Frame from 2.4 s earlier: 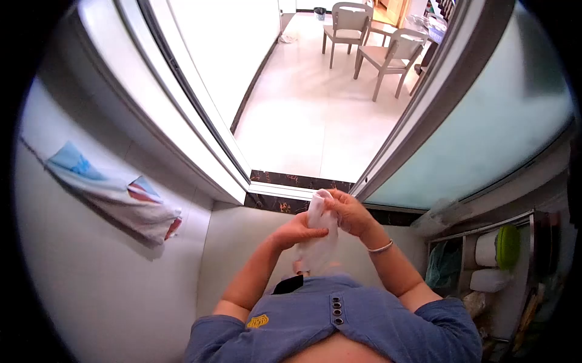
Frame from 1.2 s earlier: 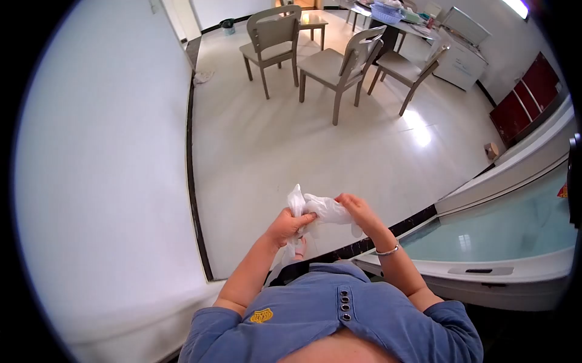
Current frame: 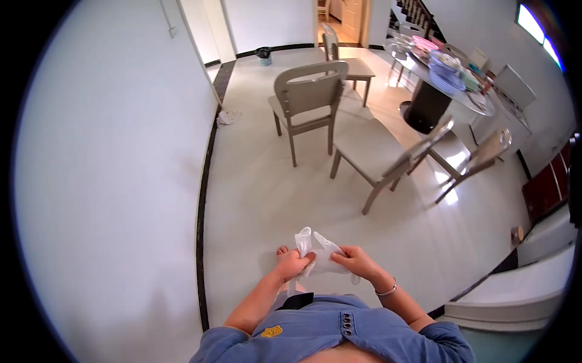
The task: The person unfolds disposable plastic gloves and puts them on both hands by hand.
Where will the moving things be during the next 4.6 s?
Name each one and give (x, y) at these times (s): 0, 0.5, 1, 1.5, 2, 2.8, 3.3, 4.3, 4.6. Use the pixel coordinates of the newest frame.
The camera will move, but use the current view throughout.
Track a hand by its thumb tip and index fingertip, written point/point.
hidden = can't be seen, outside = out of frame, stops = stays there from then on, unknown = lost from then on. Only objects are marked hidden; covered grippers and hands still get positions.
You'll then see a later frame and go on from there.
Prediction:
translucent white disposable glove: (327, 255) (253, 155) (234, 96) (222, 69) (235, 47) (248, 28) (256, 23) stops
translucent white disposable glove: (304, 243) (237, 150) (222, 96) (215, 69) (230, 48) (244, 29) (253, 24) (258, 23) (259, 23)
left hand: (314, 253)/(314, 256) (243, 154)/(246, 160) (227, 96)/(229, 101) (217, 69)/(218, 72) (232, 48)/(232, 51) (245, 29)/(246, 31) (254, 24)/(254, 26) (258, 22)/(259, 24) (258, 22)/(259, 24)
right hand: (332, 256)/(330, 256) (254, 147)/(256, 153) (235, 91)/(236, 96) (223, 64)/(223, 69) (236, 44)/(236, 48) (249, 26)/(248, 27) (257, 21)/(257, 22) stops

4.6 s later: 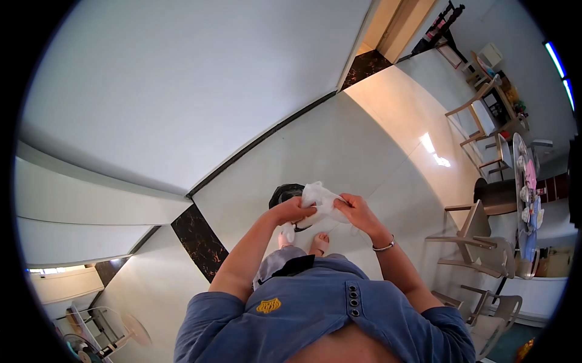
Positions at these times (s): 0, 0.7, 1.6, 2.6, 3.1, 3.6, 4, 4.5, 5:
translucent white disposable glove: (327, 204) (330, 203) (331, 205) (328, 226) (320, 226) (325, 227) (328, 227) (327, 230) (322, 220)
translucent white disposable glove: (310, 197) (302, 192) (292, 195) (293, 195) (297, 199) (292, 200) (288, 200) (300, 202) (276, 198)
left hand: (317, 211)/(317, 210) (300, 192)/(317, 203) (311, 201)/(310, 203) (311, 208)/(312, 204) (312, 203)/(312, 208) (310, 202)/(311, 204) (304, 201)/(307, 203) (306, 202)/(314, 210) (288, 197)/(291, 203)
right hand: (336, 201)/(337, 208) (344, 191)/(337, 198) (342, 197)/(337, 204) (321, 216)/(324, 215) (316, 219)/(318, 218) (324, 218)/(325, 223) (329, 222)/(332, 228) (326, 223)/(328, 228) (340, 212)/(337, 214)

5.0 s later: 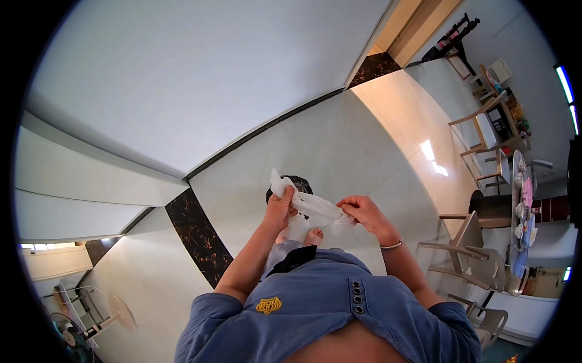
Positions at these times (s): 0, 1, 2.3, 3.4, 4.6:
translucent white disposable glove: (323, 211) (339, 201) (331, 205) (336, 222) (336, 230)
translucent white disposable glove: (278, 185) (279, 190) (305, 185) (298, 185) (304, 196)
left hand: (291, 186)/(293, 192) (290, 199)/(287, 206) (321, 193)/(322, 196) (317, 196)/(319, 201) (321, 208)/(326, 211)
right hand: (342, 205)/(338, 207) (356, 191)/(350, 195) (339, 197)/(332, 199) (334, 210)/(336, 212) (335, 211)/(332, 209)

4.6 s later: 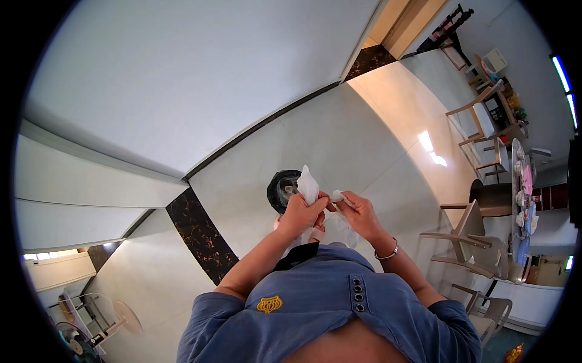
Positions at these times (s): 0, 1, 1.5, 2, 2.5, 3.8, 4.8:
translucent white disposable glove: (340, 221) (336, 205) (343, 196) (354, 204) (358, 217) (388, 224) (417, 224)
translucent white disposable glove: (307, 188) (299, 184) (320, 198) (331, 203) (341, 199) (395, 247) (415, 259)
left hand: (325, 198)/(330, 202) (315, 198)/(320, 199) (332, 218)/(334, 220) (341, 227)/(342, 223) (353, 216)/(350, 214) (389, 255)/(398, 250) (402, 252)/(411, 249)
right hand: (339, 201)/(335, 199) (338, 202)/(338, 193) (350, 185)/(340, 177) (365, 191)/(360, 180) (371, 220)/(376, 209) (399, 241)/(396, 240) (425, 237)/(421, 234)

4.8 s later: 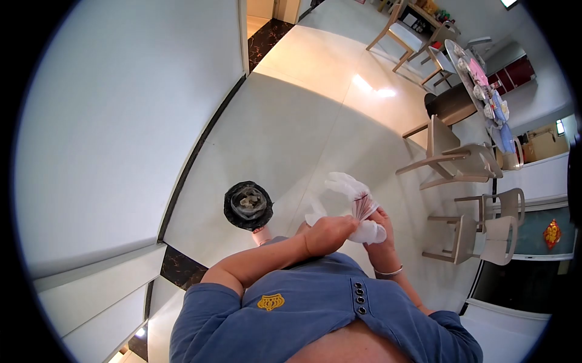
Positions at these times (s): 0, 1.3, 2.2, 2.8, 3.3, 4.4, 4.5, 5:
translucent white disposable glove: (353, 193) (356, 189) (368, 198) (355, 183) (358, 182) (374, 162) (375, 162) (368, 156)
translucent white disposable glove: (367, 232) (380, 223) (353, 181) (386, 201) (380, 197) (386, 194) (387, 194) (391, 195)
left hand: (349, 232)/(356, 226) (361, 222)/(367, 214) (363, 196)/(359, 194) (381, 217)/(373, 212) (370, 212)/(364, 204) (366, 202)/(365, 196) (366, 203)/(366, 195) (370, 199)/(370, 194)
right hand: (369, 203)/(365, 200) (365, 203)/(369, 182) (369, 194)/(361, 183) (364, 196)/(361, 186) (370, 190)/(365, 177) (381, 165)/(376, 158) (387, 159)/(375, 150) (382, 146)/(362, 140)

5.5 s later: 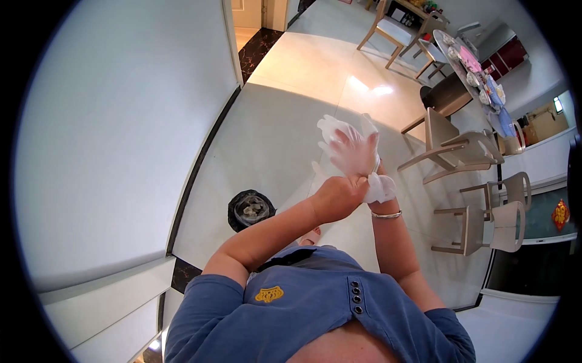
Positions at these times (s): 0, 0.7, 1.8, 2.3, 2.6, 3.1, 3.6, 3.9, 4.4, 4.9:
translucent white disposable glove: (353, 150) (366, 147) (344, 121) (330, 147) (332, 147) (291, 288) (273, 309) (265, 321) (255, 313) (256, 318)
translucent white disposable glove: (379, 189) (381, 205) (327, 145) (353, 197) (309, 185) (314, 223) (292, 222) (290, 233) (289, 208) (302, 230)
left hand: (360, 196)/(358, 187) (362, 203)/(360, 198) (342, 159)/(343, 164) (340, 196)/(341, 191) (328, 195)/(333, 199) (311, 238)/(318, 241) (299, 253)/(302, 251) (300, 264)/(308, 261) (305, 242)/(306, 246) (299, 275)/(301, 267)
right hand: (367, 132)/(345, 128) (368, 117)/(353, 113) (333, 99)/(331, 105) (321, 120)/(311, 124) (348, 100)/(300, 102) (255, 330)/(243, 334) (242, 347)/(240, 342) (237, 360)/(240, 344) (233, 356)/(231, 348) (226, 348)/(233, 344)

